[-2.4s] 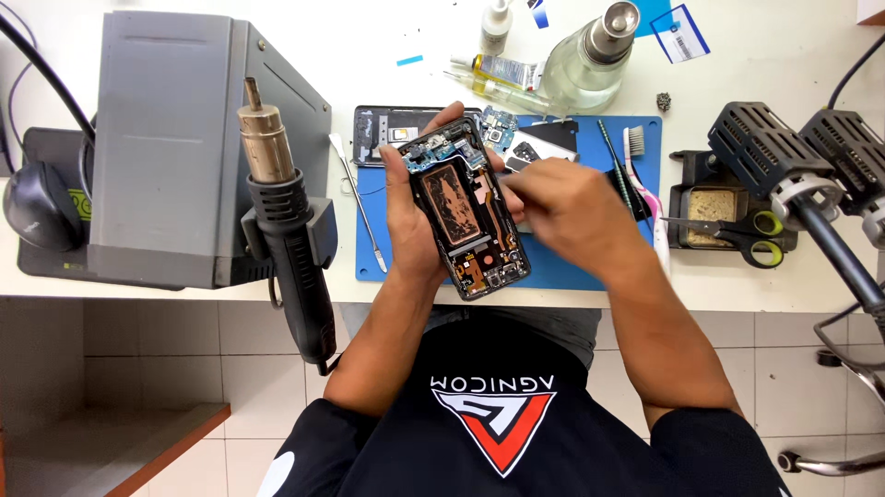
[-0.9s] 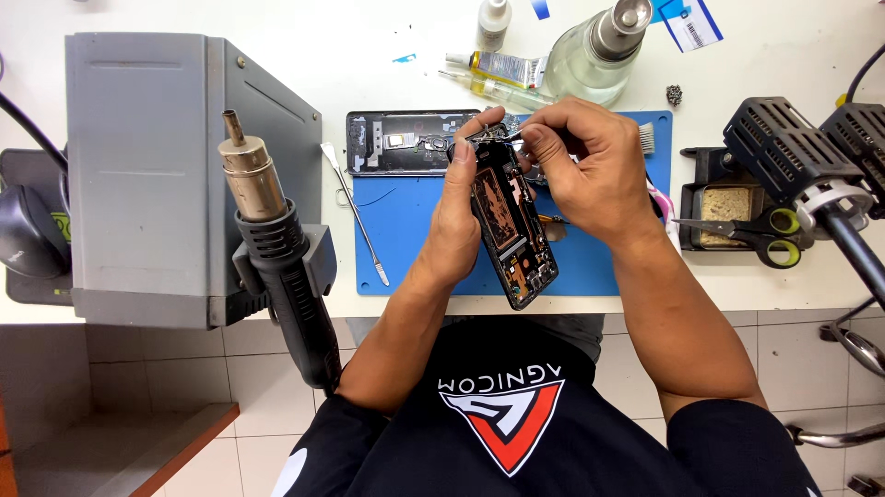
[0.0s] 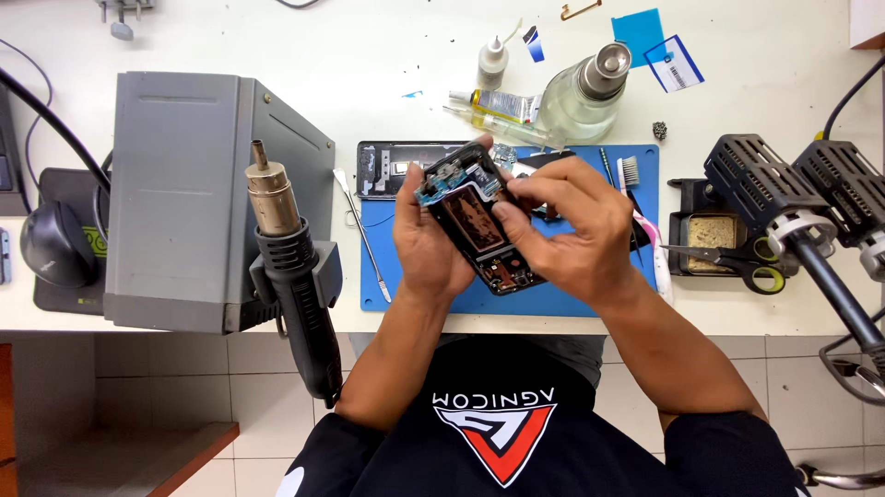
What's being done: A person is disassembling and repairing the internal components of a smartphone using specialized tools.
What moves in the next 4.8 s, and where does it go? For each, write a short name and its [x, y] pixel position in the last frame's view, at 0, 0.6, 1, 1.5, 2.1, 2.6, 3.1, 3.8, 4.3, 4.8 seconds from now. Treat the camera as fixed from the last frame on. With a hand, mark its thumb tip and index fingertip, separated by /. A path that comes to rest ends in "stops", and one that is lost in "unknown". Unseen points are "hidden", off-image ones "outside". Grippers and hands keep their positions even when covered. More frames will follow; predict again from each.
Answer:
black smartphone chassis with copper plate: [484, 221] [484, 229] [500, 210] [505, 226] [495, 226] [497, 233] [494, 238] [456, 228] [464, 229] [492, 250]
blue phone motherboard: [460, 179] [456, 187] [489, 172] [496, 167] [477, 160] [471, 169] [535, 159] [524, 187] [528, 187] hidden
left hand: [411, 171]/[489, 137] [417, 163]/[492, 162] [446, 166]/[488, 127] [487, 180]/[463, 118] [487, 166]/[486, 131] [497, 183]/[500, 141] [492, 199]/[499, 149] [372, 191]/[426, 136] [380, 183]/[444, 133] [437, 190]/[491, 153]
right hand: [497, 198]/[509, 186] [491, 225]/[498, 206] [513, 176]/[517, 163] [526, 158]/[530, 164] [510, 176]/[503, 166] [505, 190]/[479, 187] [561, 153]/[558, 153] [543, 179]/[538, 172] [546, 181]/[550, 178] [468, 212]/[471, 182]

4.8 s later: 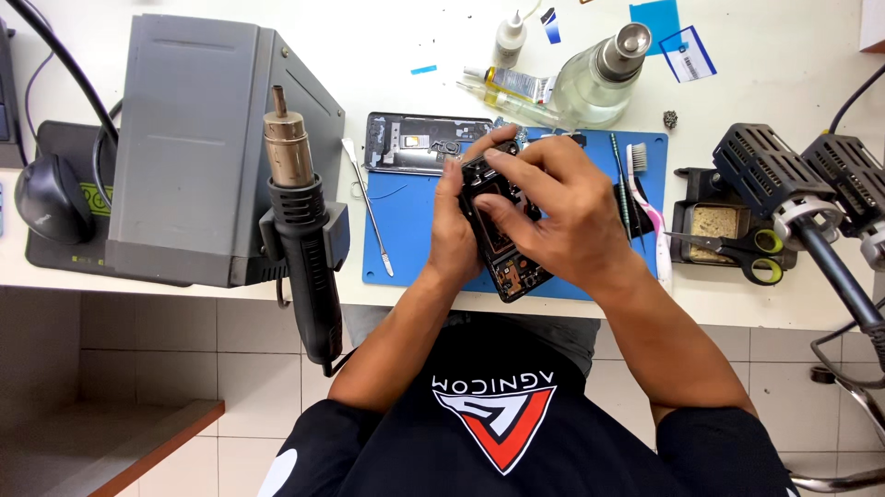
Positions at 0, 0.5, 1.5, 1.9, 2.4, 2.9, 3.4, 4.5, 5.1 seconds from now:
left hand: [451, 166]/[507, 133] [451, 168]/[530, 137] [432, 151]/[534, 134] [441, 150]/[532, 127] [457, 153]/[533, 136] [447, 151]/[531, 136] [442, 149]/[532, 142] [457, 161]/[535, 148] [434, 143]/[527, 139]
right hand: [484, 186]/[490, 155] [487, 185]/[482, 178] [513, 169]/[512, 165] [511, 168]/[512, 167] [494, 207]/[517, 168] [497, 177]/[501, 163] [486, 174]/[476, 181] [490, 174]/[482, 180] [496, 184]/[504, 142]

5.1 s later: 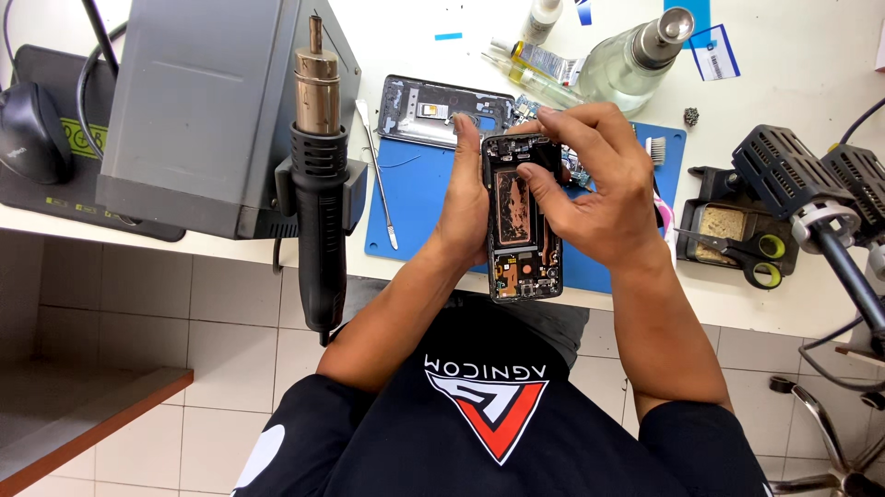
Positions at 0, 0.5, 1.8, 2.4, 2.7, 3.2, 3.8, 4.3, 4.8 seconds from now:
black smartphone chassis with copper plate: [523, 217] [526, 219] [494, 169] [511, 126] [519, 120] [526, 117] [523, 125] [535, 128] [539, 136]
left hand: [466, 109]/[556, 117] [479, 129]/[565, 137] [417, 101]/[487, 74] [441, 135]/[425, 85] [451, 136]/[439, 92] [458, 134]/[444, 87] [459, 130]/[443, 82] [469, 134]/[457, 85] [458, 147]/[450, 80]
right hand: [524, 160]/[540, 115] [532, 149]/[530, 150] [554, 161]/[545, 139] [609, 130]/[611, 75] [611, 116]/[615, 67] [623, 112]/[630, 62] [628, 109]/[624, 74] [608, 127]/[618, 90] [609, 142]/[622, 128]

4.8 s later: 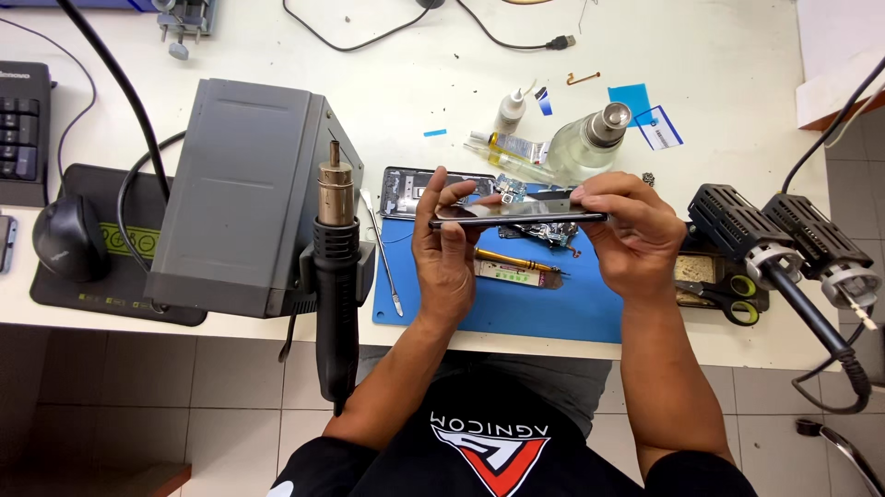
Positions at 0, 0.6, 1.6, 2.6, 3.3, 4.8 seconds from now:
black smartphone chassis with copper plate: [517, 213] [497, 219] [531, 223] [531, 221] [530, 222] [550, 234]
left hand: [449, 227]/[438, 173] [458, 226]/[424, 172] [451, 211]/[463, 190] [449, 211]/[461, 191] [448, 211]/[460, 191] [476, 264]/[504, 210]
right hand: [576, 213]/[585, 202] [556, 244]/[563, 234] [630, 190]/[559, 197] [631, 187]/[554, 194] [632, 188]/[553, 193] [603, 214]/[591, 157]

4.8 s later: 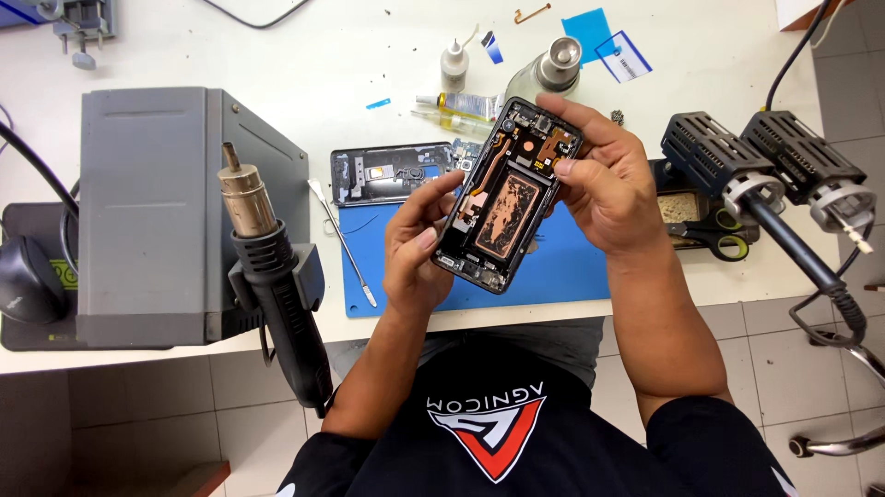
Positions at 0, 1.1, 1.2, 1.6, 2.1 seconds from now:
black smartphone chassis with copper plate: [506, 195] [510, 185] [511, 181] [514, 185] [512, 173]
left hand: [430, 241]/[456, 176] [492, 210]/[473, 165] [531, 248]/[468, 155] [506, 239]/[511, 177] [434, 207]/[450, 183]
right hand: [560, 163]/[540, 101] [542, 161]/[542, 102] [541, 165]/[545, 101] [521, 181]/[528, 101] [561, 149]/[583, 140]

